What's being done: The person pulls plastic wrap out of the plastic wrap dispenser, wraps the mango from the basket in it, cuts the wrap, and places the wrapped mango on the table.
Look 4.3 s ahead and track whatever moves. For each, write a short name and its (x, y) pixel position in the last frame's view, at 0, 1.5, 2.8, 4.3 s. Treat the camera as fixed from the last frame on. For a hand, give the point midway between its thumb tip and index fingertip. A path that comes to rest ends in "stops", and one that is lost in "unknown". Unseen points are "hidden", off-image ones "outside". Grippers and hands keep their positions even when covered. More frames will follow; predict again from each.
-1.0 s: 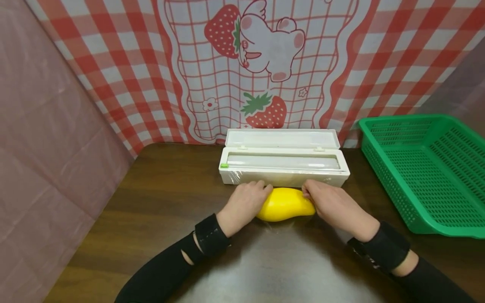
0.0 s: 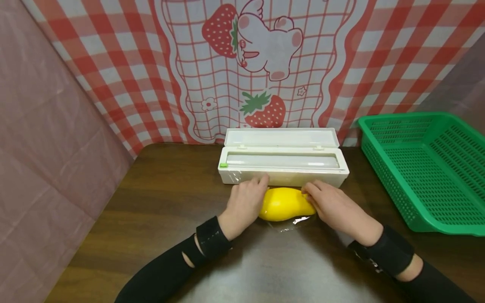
clear plastic wrap sheet: (286, 204) (284, 200) (282, 195) (282, 194)
left hand: (268, 184) (269, 204) (269, 198) (266, 191)
right hand: (308, 196) (309, 208) (304, 199) (306, 197)

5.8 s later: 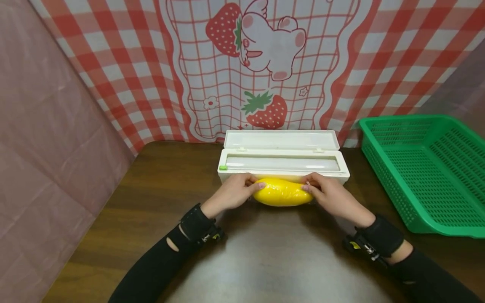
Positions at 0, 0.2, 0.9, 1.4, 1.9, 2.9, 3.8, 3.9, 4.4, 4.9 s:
left hand: (267, 184) (267, 184) (265, 182) (265, 180) (262, 180) (286, 198) (286, 194) (286, 194) (286, 193) (282, 192)
right hand: (305, 185) (305, 185) (304, 183) (303, 183) (302, 183) (302, 187) (303, 188) (298, 193) stops

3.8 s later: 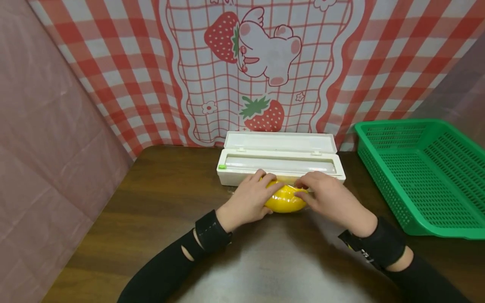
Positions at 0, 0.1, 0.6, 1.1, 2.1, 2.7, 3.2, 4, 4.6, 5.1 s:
left hand: (283, 197) (283, 197) (283, 196) (280, 195) (277, 198) (274, 201) (274, 201) (275, 199) (278, 197) (279, 195)
right hand: (300, 191) (295, 195) (292, 197) (292, 196) (291, 203) (291, 205) (290, 204) (293, 200) (290, 201) (290, 197)

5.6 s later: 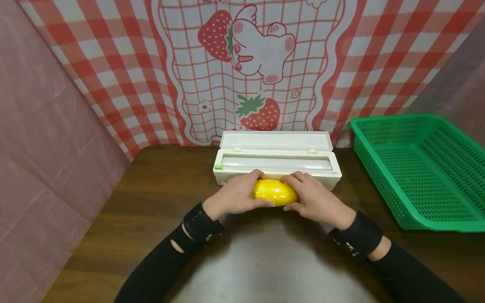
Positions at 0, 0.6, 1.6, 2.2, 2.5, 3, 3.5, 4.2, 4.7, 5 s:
left hand: (274, 191) (272, 192) (264, 191) (263, 185) (263, 187) (262, 188) (261, 187) (260, 184) stops

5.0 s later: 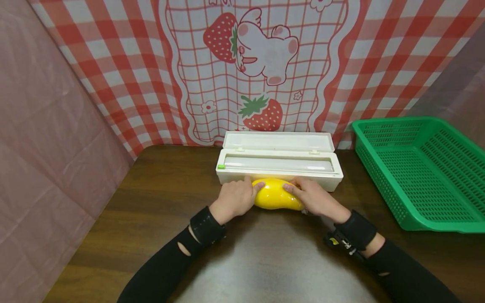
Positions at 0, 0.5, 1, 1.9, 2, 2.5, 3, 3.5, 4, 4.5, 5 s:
left hand: (260, 186) (259, 188) (259, 190) (275, 201) (275, 202) (275, 201) (270, 195) (271, 192) (270, 182) (266, 178) (266, 177)
right hand: (289, 187) (289, 187) (291, 188) (293, 191) (294, 193) (294, 191) (290, 198) (290, 192) (292, 184) stops

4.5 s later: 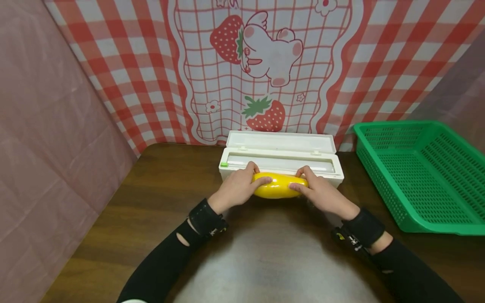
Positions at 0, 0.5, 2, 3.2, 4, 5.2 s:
yellow mango: (279, 185) (278, 187) (277, 191) (280, 193) (282, 195) (278, 188)
clear plastic wrap sheet: (279, 183) (278, 186) (277, 189) (282, 191) (282, 193) (278, 186)
left hand: (268, 177) (268, 177) (267, 177) (276, 185) (276, 194) (273, 187)
right hand: (297, 182) (296, 183) (294, 186) (297, 190) (297, 192) (293, 192)

